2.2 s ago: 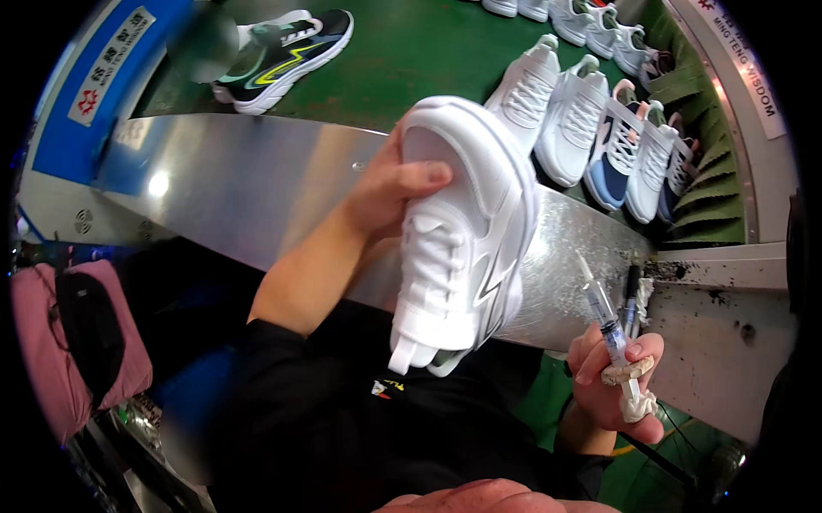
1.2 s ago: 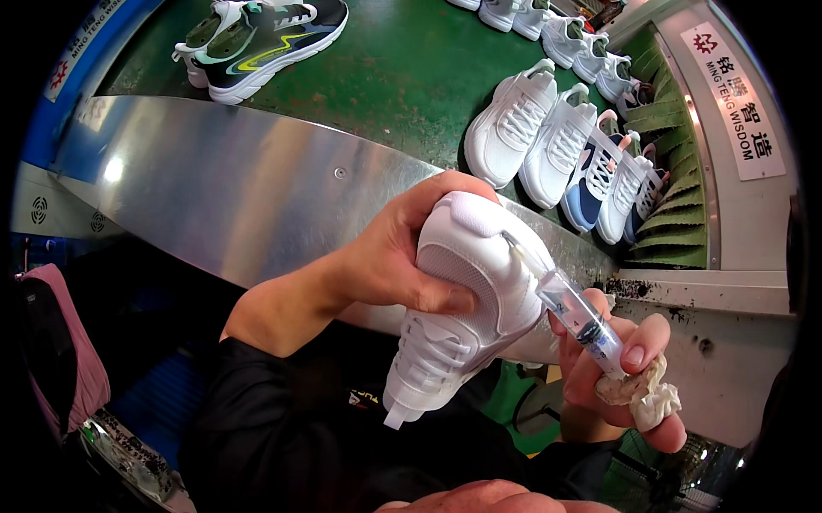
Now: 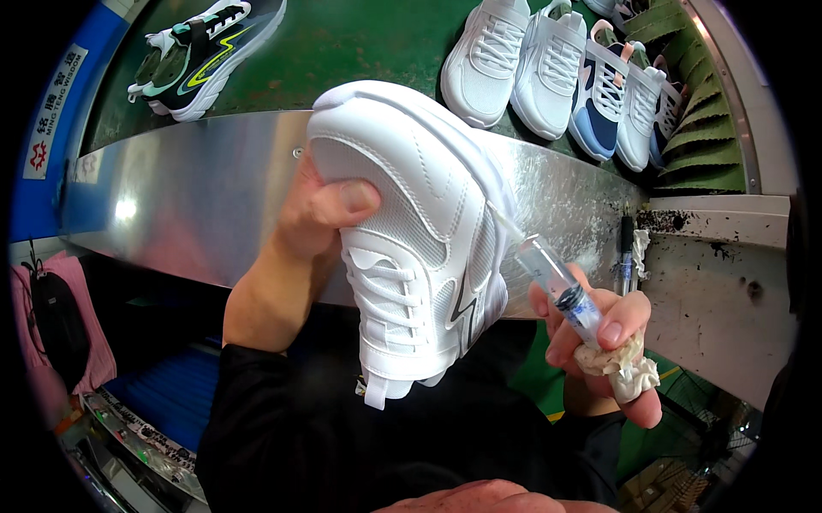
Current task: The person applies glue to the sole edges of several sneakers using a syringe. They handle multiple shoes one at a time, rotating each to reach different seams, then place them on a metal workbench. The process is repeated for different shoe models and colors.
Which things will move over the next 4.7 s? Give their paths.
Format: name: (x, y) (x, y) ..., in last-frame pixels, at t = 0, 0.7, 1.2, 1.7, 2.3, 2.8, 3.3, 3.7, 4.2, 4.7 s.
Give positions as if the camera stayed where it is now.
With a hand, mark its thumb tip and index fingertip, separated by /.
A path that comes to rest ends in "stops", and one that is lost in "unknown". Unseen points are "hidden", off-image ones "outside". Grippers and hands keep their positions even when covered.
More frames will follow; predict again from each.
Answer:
white sneaker with strap: (414, 237) (411, 227) (402, 235) (388, 242) (353, 244) (337, 257) (389, 275) (389, 277) (393, 279) (433, 285)
glue syringe with taped plunger: (570, 299) (544, 307) (528, 333) (519, 350) (511, 342) (481, 325) (487, 322) (481, 339) (496, 377) (552, 426)
left hand: (362, 191)/(395, 118) (321, 145)/(389, 122) (319, 105)/(389, 89) (329, 85)/(379, 83) (264, 147)/(301, 139) (247, 301)/(255, 259) (356, 385)/(369, 318) (368, 387)/(389, 324) (386, 388)/(418, 333) (455, 377)/(484, 332)
right hand: (658, 429)/(604, 341) (625, 415)/(568, 336) (603, 425)/(547, 358) (578, 433)/(535, 373) (558, 429)/(521, 365) (493, 421)/(488, 352) (496, 430)/(491, 353) (505, 446)/(488, 372) (544, 477)/(507, 403) outside/(557, 457)

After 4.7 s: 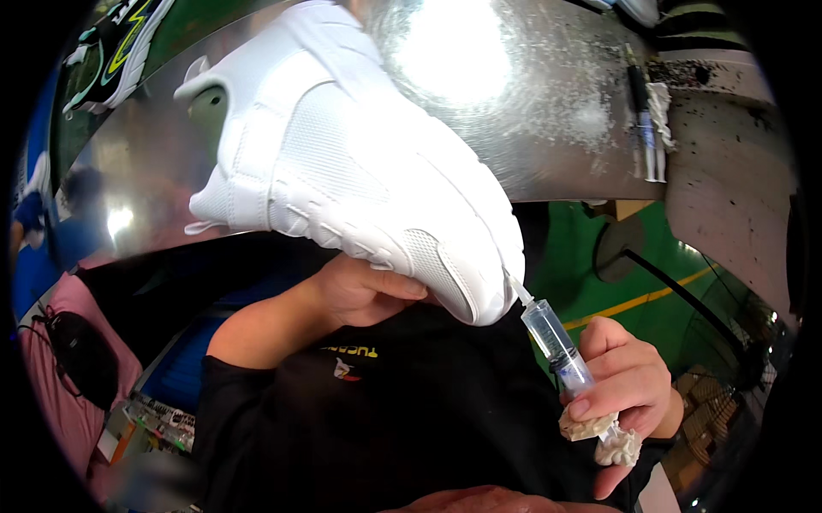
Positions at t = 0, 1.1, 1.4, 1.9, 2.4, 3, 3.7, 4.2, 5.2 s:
white sneaker with strap: (353, 167) (416, 105) (418, 92) (293, 162) outside outside stops
glue syringe with taped plunger: (565, 359) (566, 327) (561, 319) (586, 186) (555, 105) (560, 115) (559, 114) (585, 149) (662, 140)
black, blue and yellow sneaker: (116, 54) (116, 54) (116, 54) (116, 54) (116, 54) (116, 54) (171, 13) (252, 105) (270, 72)
left hand: (420, 290)/(456, 223) (508, 200)/(546, 179) (515, 190)/(552, 171) (298, 290)/(328, 213) outside (123, 79)/(109, 83) (148, 57)/(118, 29) (162, 149)/(152, 106) (180, 19)/outside
right hand: (593, 503)/(570, 413) (505, 391)/(532, 360) (504, 378)/(527, 350) (527, 262)/(577, 187) (504, 182)/(547, 117) (503, 182)/(552, 116) (504, 180)/(550, 121) (534, 233)/(577, 159) (732, 404)/(711, 176)

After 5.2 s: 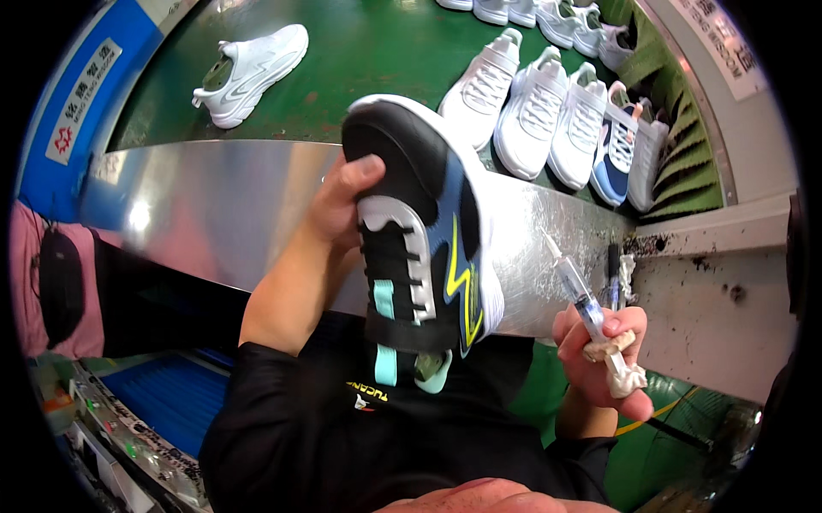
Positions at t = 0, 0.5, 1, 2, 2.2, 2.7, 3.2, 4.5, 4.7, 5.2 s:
glue syringe with taped plunger: (587, 308) (558, 263) (513, 257) (533, 281) (525, 283) (517, 299) (508, 310) (497, 370) (495, 367) (476, 338)
black, blue and yellow sneaker: (421, 237) (408, 256) (390, 266) (397, 243) (394, 243) (395, 245) (390, 242) (374, 264) (362, 257) (325, 260)
left hand: (373, 160)/(407, 137) (389, 249)/(404, 149) (382, 275)/(406, 160) (349, 201)/(377, 148) (323, 184)/(374, 147) (316, 164)/(374, 150) (310, 149)/(366, 136) (322, 117)/(351, 136) (307, 132)/(337, 143) (234, 235)/(256, 221)
right hand: (641, 425)/(607, 320) (732, 390)/(635, 278) (718, 432)/(587, 278) (643, 399)/(575, 307) (633, 398)/(568, 308) (605, 403)/(548, 328) (582, 414)/(533, 339) (542, 454)/(510, 393) (531, 451)/(506, 390) (484, 428)/(480, 367)

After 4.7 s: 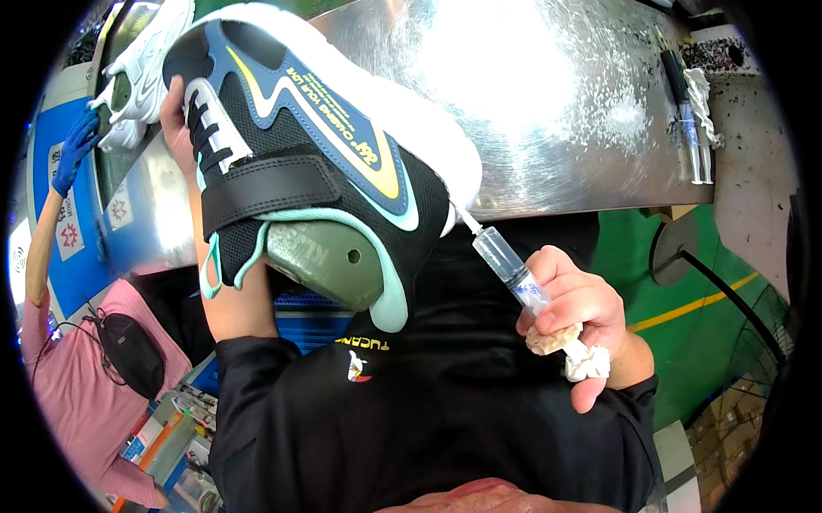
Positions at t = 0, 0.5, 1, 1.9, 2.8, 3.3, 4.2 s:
glue syringe with taped plunger: (518, 278) (476, 233) (457, 227) (486, 332) (610, 384) (598, 340) (632, 286)
black, blue and yellow sneaker: (321, 160) (307, 175) (320, 198) (333, 195) (435, 158) (444, 111) (317, 181)
left hand: (178, 84)/(213, 68) (186, 212)/(203, 185) (276, 319)/(293, 261) (360, 330)/(399, 280) (514, 252)/(549, 211) (540, 214)/(576, 185) (336, 306)/(381, 241)
right hand: (577, 421)/(535, 322) (505, 383)/(485, 286) (473, 376)/(458, 274) (526, 497)/(493, 386) (538, 488)/(576, 431) (536, 386)/(558, 370) (548, 356)/(611, 309)

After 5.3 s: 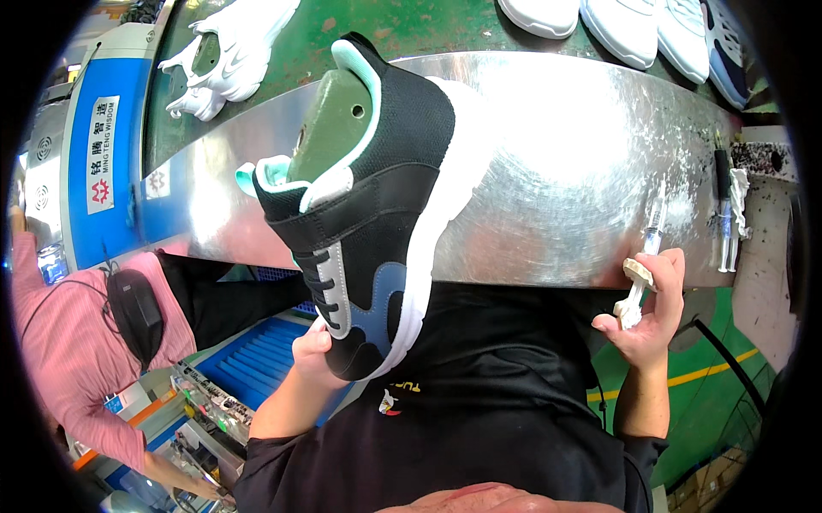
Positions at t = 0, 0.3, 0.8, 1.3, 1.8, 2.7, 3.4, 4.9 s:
glue syringe with taped plunger: (649, 248) (658, 242) (659, 225) (654, 220) (653, 210) (652, 212) (678, 271) (444, 238)
black, blue and yellow sneaker: (370, 212) (375, 208) (363, 203) (357, 152) outside outside stops
white sneaker with strap: (247, 38) (247, 38) (247, 38) (247, 38) (247, 38) (275, 24) (370, 121) (439, 214)
left hand: (325, 338)/(381, 293) (329, 345)/(382, 297) (305, 329)/(357, 284) (273, 287)/(318, 245) outside/(423, 6) (268, 43)/(231, 21) (286, 70)/(294, 63) (302, 258)/(327, 47)
right hand: (586, 323)/(640, 258) (598, 315)/(649, 251) (603, 295)/(652, 232) (596, 290)/(644, 228) (597, 275)/(644, 223) (595, 268)/(643, 221) (640, 335)/(673, 263) unknown

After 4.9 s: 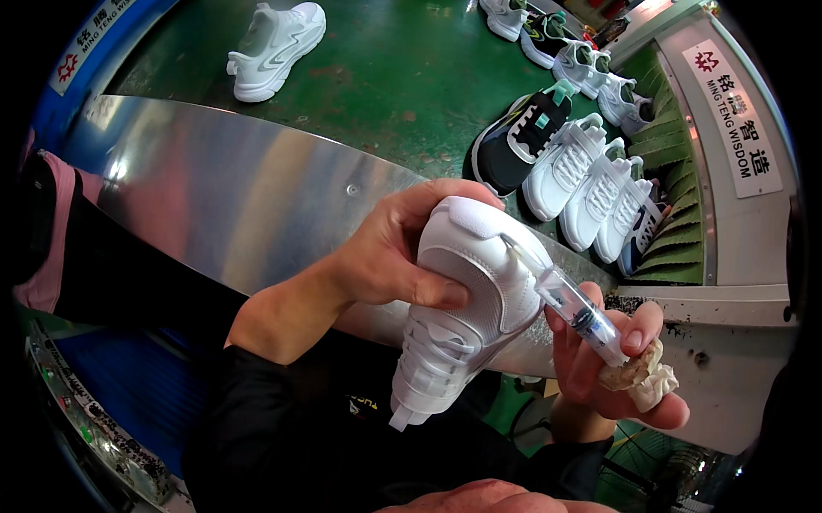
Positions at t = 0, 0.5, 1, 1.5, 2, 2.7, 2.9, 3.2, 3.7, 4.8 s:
glue syringe with taped plunger: (587, 321) (588, 316) (563, 315) (542, 317) (522, 333) (503, 368) (503, 369) (508, 365) (502, 366) (477, 348)
white sneaker with strap: (465, 308) (467, 295) (459, 275) (448, 264) (442, 261) (415, 274) (418, 271) (418, 271) (414, 273) (338, 257)
left hand: (461, 317)/(494, 206) (464, 294)/(484, 182) (431, 230)/(448, 159) (407, 187)/(433, 165) (388, 157)/(428, 157) (386, 130)/(422, 140) (392, 135)/(428, 146) (392, 134)/(428, 146) (389, 132)/(424, 144) (235, 233)/(254, 213)
right hand: (690, 417)/(639, 347) (675, 434)/(641, 352) (635, 416)/(596, 340) (614, 397)/(571, 338) (590, 410)/(543, 352) (560, 440)/(521, 388) (559, 439)/(521, 388) (563, 432)/(530, 383) (557, 436)/(521, 385) (482, 436)/(481, 374)

